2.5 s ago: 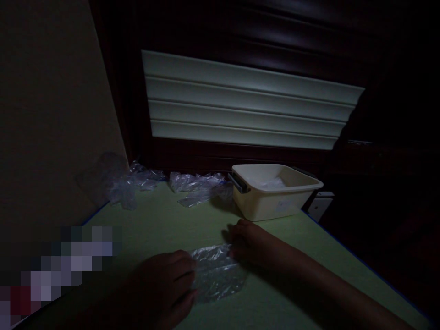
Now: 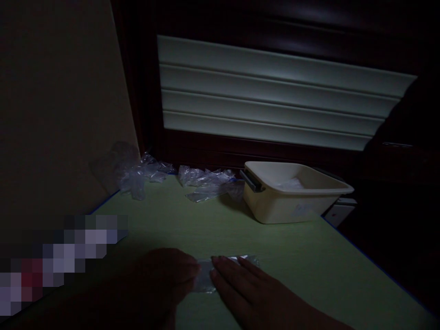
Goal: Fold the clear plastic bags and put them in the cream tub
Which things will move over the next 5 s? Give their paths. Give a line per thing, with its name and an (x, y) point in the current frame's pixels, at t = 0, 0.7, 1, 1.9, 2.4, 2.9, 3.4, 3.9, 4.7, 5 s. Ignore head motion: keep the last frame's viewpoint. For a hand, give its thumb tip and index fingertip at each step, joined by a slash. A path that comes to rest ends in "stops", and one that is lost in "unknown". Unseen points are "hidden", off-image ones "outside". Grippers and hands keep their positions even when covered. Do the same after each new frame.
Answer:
folded clear plastic bag: (206, 275) (218, 257) (215, 256) (219, 252) (216, 260) (215, 262) (213, 260) (212, 261) (213, 257) (208, 259)
left hand: (169, 298)/(201, 288) outside/(217, 271) outside/(216, 274) (196, 327)/(219, 276) (188, 324)/(212, 277) (184, 312)/(212, 281) (188, 296)/(213, 281) (200, 273)/(206, 283) (194, 270)/(199, 273) (191, 271)/(204, 251)
right hand: (227, 311)/(210, 279) (232, 283)/(229, 234) (219, 321)/(217, 257) (234, 280)/(222, 272) (237, 266)/(220, 268) (229, 278)/(218, 282) (232, 269)/(225, 277) (228, 274)/(216, 284) (221, 281)/(221, 286) (219, 280)/(218, 259)

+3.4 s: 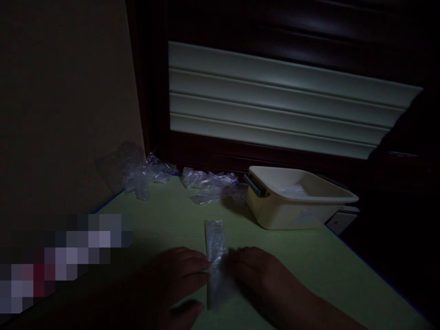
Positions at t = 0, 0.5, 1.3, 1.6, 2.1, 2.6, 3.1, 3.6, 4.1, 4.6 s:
folded clear plastic bag: (217, 263) (216, 264) (216, 260) (211, 262) (210, 263) (211, 259) (211, 259) (210, 258) (212, 274) (217, 270)
left hand: (191, 299)/(217, 285) (204, 276)/(209, 286) (197, 273)/(202, 275) (194, 273)/(208, 253) (190, 279)/(213, 262) (194, 280)/(211, 276) (194, 281)/(213, 269) (191, 289)/(211, 264) (187, 277)/(200, 288) (195, 272)/(208, 265)
right hand: (235, 273)/(227, 281) (231, 279)/(219, 288) (224, 285)/(224, 290) (222, 284)/(222, 263) (220, 275)/(208, 280) (227, 274)/(216, 280) (228, 280)/(211, 272) (226, 282)/(219, 281) (222, 317)/(218, 288) (226, 283)/(219, 290)

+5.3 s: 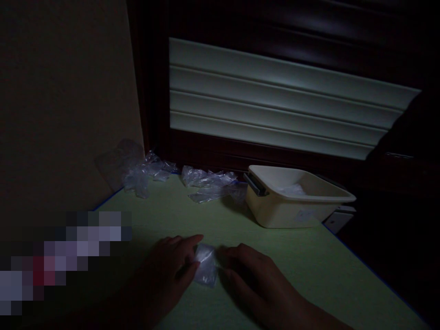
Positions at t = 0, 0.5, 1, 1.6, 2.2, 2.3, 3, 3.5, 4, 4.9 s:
folded clear plastic bag: (206, 265) (204, 295) (209, 304) (214, 273) (214, 268) (213, 269) (291, 191) (285, 173) (260, 181) hidden
left hand: (190, 260)/(204, 240) (195, 278)/(210, 275) (200, 284)/(192, 286) (203, 266)/(205, 274) (202, 266)/(202, 274) (200, 263)/(199, 271) (230, 215)/(236, 225) (272, 191)/(277, 190) (274, 193)/(278, 190) (216, 206)/(225, 201)
right hand: (228, 273)/(218, 265) (221, 294)/(214, 290) (226, 287)/(220, 292) (223, 265)/(225, 267) (218, 263)/(227, 266) (217, 270)/(224, 265) (299, 185)/(294, 191) (285, 164)/(283, 163) (258, 182)/(257, 179) (242, 157)/(235, 155)

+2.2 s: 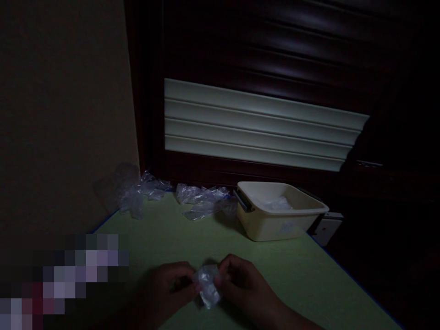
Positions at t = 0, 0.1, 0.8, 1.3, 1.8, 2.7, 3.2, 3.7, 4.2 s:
folded clear plastic bag: (208, 286) (208, 287) (272, 208) (271, 187) (250, 196) hidden hidden hidden hidden
clear plastic glove-shaped bag: (133, 202) (133, 202) (133, 202) (133, 202) (133, 202) (133, 202) (133, 202) (140, 203) (200, 219)
left hand: (197, 286)/(198, 293) (196, 282)/(195, 291) (221, 234)/(227, 242) (258, 208)/(263, 206) (259, 210)/(263, 207) (210, 224)/(218, 218) (175, 250)/(180, 246) unknown
right hand: (210, 280)/(220, 283) (210, 287)/(217, 282) (277, 204)/(275, 208) (271, 180)/(270, 178) (248, 197)/(247, 194) (231, 177)/(225, 175) (152, 211)/(155, 204) (150, 208)/(153, 203) (216, 220)/(213, 229)

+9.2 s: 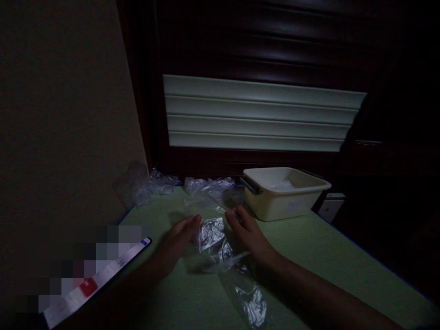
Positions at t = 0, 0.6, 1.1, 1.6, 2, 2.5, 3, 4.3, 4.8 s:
clear plastic glove-shaped bag: (219, 247) (217, 251) (221, 251) (222, 247) (220, 257) (215, 251) (222, 253) (219, 256) (220, 246)
left hand: (200, 215)/(201, 229) (209, 226)/(203, 234) (210, 230)/(201, 236) unknown
right hand: (226, 212)/(231, 222) (232, 208)/(232, 215) (236, 203)/(237, 211) (240, 200)/(241, 207) (234, 204)/(236, 210) (227, 209)/(232, 220) (235, 207)/(241, 215) (234, 243)/(228, 224) (218, 275)/(215, 274)

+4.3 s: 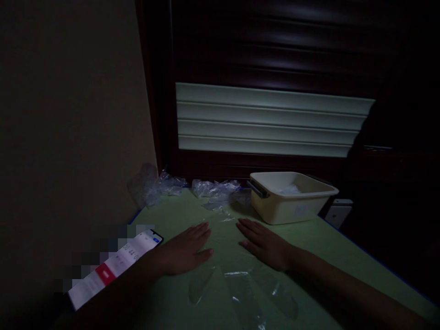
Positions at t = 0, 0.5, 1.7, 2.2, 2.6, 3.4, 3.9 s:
clear plastic glove-shaped bag: (227, 257) (228, 246) (233, 249) (228, 255) (226, 254) (227, 256) (231, 256)
left hand: (212, 254)/(211, 232) (210, 253)/(209, 234) (192, 270)/(210, 268) (208, 253)/(205, 263) (204, 250)/(205, 252) (196, 258)/(204, 267) (207, 266)/(218, 273)
right hand: (241, 244)/(235, 226) (227, 273)/(224, 273) (225, 267)/(226, 277) (237, 239)/(232, 239) (231, 271)/(224, 277) (235, 265)/(235, 273) (256, 300)/(247, 293)

